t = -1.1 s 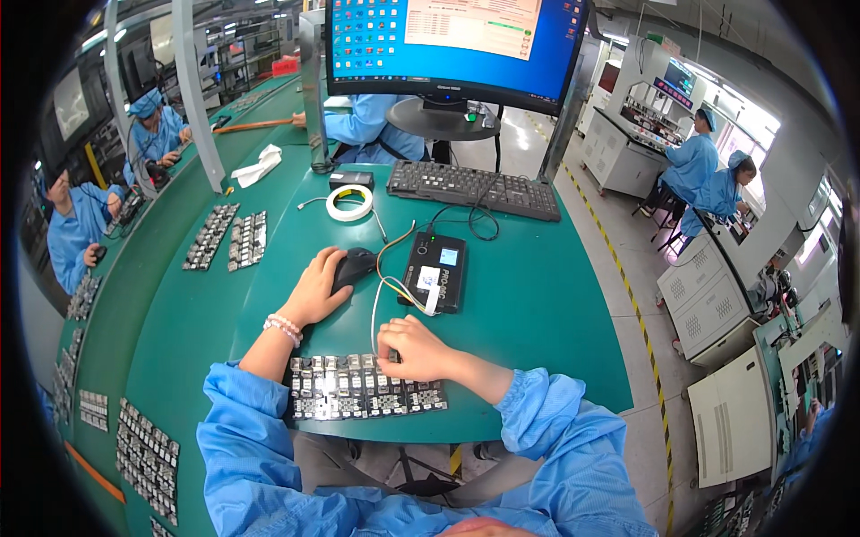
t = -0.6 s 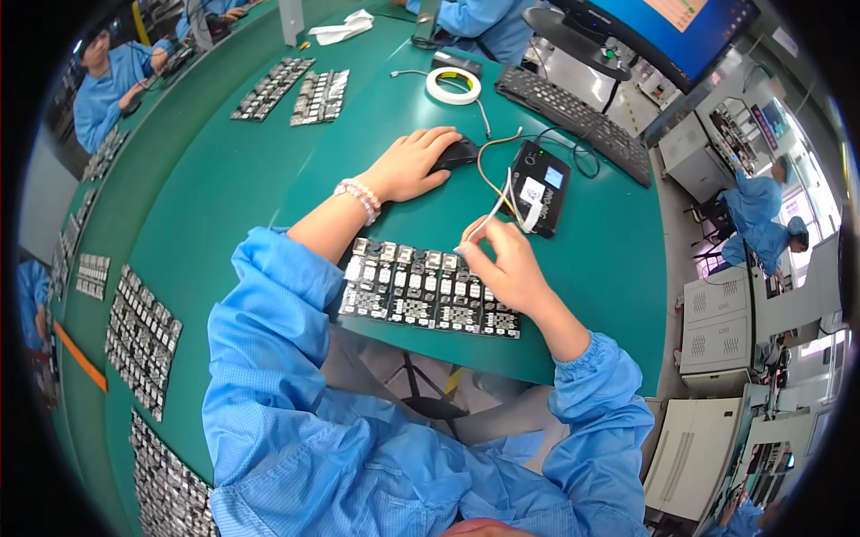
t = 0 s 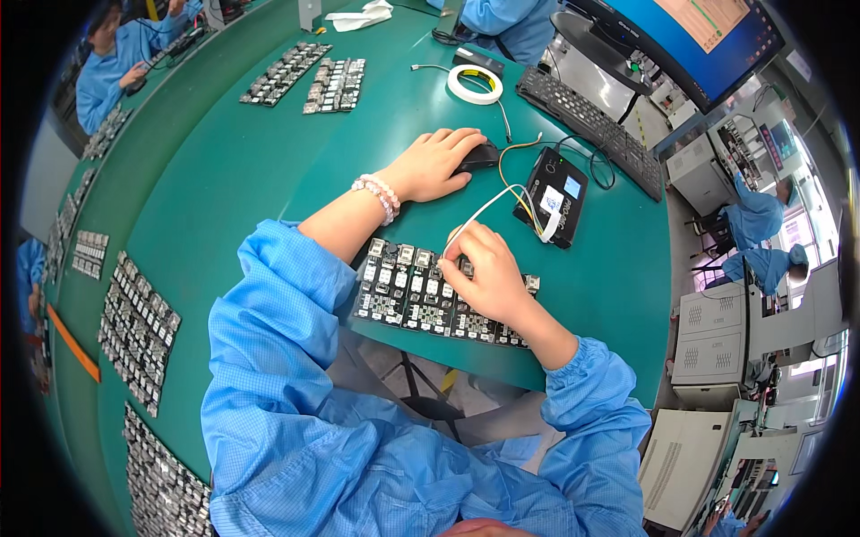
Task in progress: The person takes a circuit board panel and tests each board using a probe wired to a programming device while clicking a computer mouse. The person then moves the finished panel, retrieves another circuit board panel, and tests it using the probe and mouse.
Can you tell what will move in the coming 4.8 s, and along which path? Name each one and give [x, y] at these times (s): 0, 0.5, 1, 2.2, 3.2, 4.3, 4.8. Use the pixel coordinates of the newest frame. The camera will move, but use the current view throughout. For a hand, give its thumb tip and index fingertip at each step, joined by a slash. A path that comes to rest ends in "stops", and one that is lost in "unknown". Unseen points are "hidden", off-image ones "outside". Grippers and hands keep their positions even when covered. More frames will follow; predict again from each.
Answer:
test probe with white cable: [450, 246] [436, 254] [424, 243] [420, 242] stops
left hand: [463, 178]/[481, 139] [457, 184]/[475, 139] [443, 181]/[459, 130] unknown
right hand: [442, 267]/[454, 262] [432, 274]/[440, 268] [426, 267]/[435, 264] [423, 265]/[431, 264] stops

